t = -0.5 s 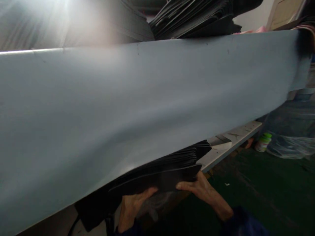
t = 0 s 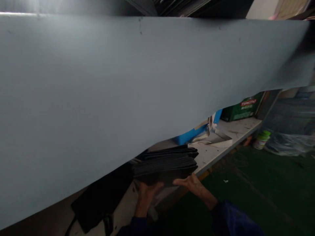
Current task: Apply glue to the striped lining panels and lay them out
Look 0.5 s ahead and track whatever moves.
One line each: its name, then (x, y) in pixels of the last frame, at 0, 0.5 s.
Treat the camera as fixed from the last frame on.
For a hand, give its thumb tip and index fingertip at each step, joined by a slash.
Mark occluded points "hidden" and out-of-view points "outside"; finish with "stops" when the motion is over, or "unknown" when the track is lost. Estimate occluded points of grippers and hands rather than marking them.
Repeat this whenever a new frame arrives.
stack of black panels: (165, 167) (157, 164)
right hand: (177, 170)/(173, 168) (170, 181)/(177, 160)

